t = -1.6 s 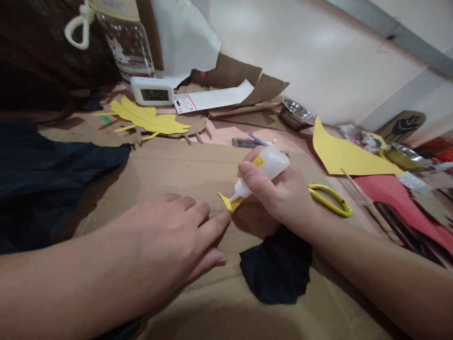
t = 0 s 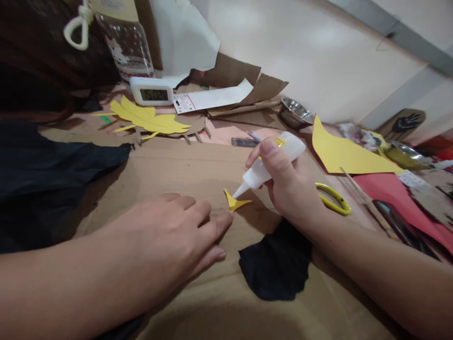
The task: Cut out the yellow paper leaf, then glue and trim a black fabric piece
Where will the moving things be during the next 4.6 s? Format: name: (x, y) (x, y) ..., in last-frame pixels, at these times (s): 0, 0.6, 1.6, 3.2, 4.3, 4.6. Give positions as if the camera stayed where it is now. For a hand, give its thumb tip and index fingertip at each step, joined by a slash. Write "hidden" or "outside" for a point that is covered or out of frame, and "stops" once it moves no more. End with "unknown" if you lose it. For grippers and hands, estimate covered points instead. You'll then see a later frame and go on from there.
white glue bottle with yellow label: (272, 162) (257, 175) (257, 177) (257, 179) (261, 177) (261, 173)
left hand: (218, 243)/(225, 224) (221, 243)/(221, 223) (216, 217)/(223, 209) (217, 217)/(221, 211) (217, 217)/(216, 213) (216, 217)/(217, 211)
right hand: (257, 137)/(254, 169) (223, 170)/(253, 192) (220, 175)/(253, 193) (216, 181)/(252, 197) (222, 176)/(255, 196) (227, 170)/(257, 190)

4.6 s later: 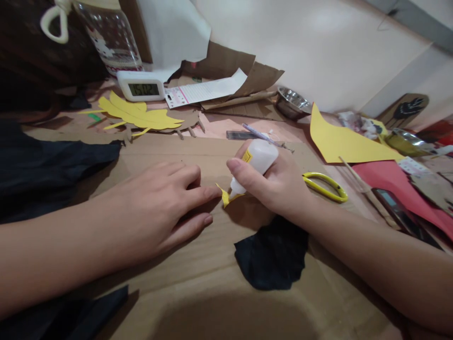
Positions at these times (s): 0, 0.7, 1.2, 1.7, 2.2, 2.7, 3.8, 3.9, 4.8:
white glue bottle with yellow label: (253, 164) (291, 153) (287, 167) (265, 160) (243, 197) (238, 198) (243, 194) (243, 192) (248, 182)
right hand: (218, 162)/(250, 182) (279, 149)/(272, 142) (283, 152)/(265, 154) (254, 166)/(258, 149) (232, 214)/(232, 194) (228, 214)/(222, 199) (233, 208)/(232, 189) (232, 208)/(231, 189) (238, 196)/(241, 175)

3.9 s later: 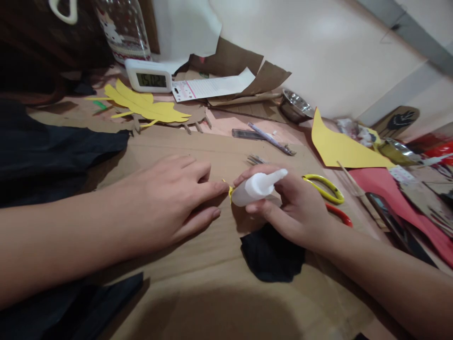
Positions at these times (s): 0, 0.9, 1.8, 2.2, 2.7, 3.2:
white glue bottle with yellow label: (253, 189) (258, 179) (262, 179) (256, 176) stops
left hand: (217, 207)/(217, 199) (219, 207)/(218, 200) (217, 205)/(221, 200) (216, 206)/(220, 201) (214, 209)/(220, 212) (221, 206)/(230, 204)
right hand: (241, 204)/(242, 185) (248, 192)/(252, 172) (250, 191)/(256, 175) (247, 186)/(248, 172) (247, 185)/(247, 173) (248, 185)/(245, 165)

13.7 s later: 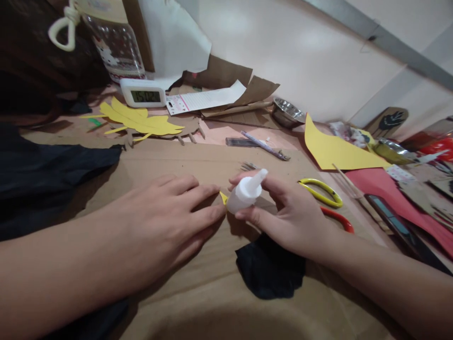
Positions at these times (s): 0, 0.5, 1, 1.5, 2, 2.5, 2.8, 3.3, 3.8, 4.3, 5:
white glue bottle with yellow label: (244, 194) (247, 195) (271, 163) (272, 170) (299, 127) (290, 125) (285, 130) (289, 125) stops
small three-pointed yellow paper piece: hidden hidden (226, 198) (234, 193) (230, 201) (230, 198) stops
right hand: (234, 208)/(230, 187) (238, 208)/(232, 193) (255, 177)/(261, 155) (250, 186)/(262, 166) (289, 134)/(292, 126) (284, 128)/(287, 126) (279, 133)/(282, 130) (264, 141)/(267, 134) (263, 133)/(265, 127) (300, 106)/(302, 101) (292, 113)/(293, 106)

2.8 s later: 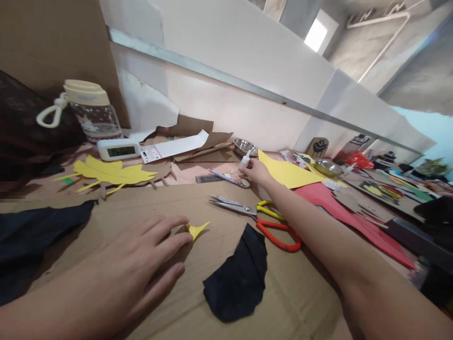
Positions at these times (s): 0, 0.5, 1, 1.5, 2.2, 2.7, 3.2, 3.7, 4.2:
small three-pointed yellow paper piece: (196, 230) (196, 232) (195, 234) (196, 232) (196, 232) (200, 230) (202, 223) (204, 230) (200, 229)
right hand: (240, 165)/(243, 163) (229, 174)/(231, 167) (226, 168)/(228, 163) (249, 147)/(250, 143) (245, 151)/(246, 146) (251, 139)/(248, 140) (208, 221)/(219, 224) (211, 214)/(219, 226) (207, 223)/(215, 228)

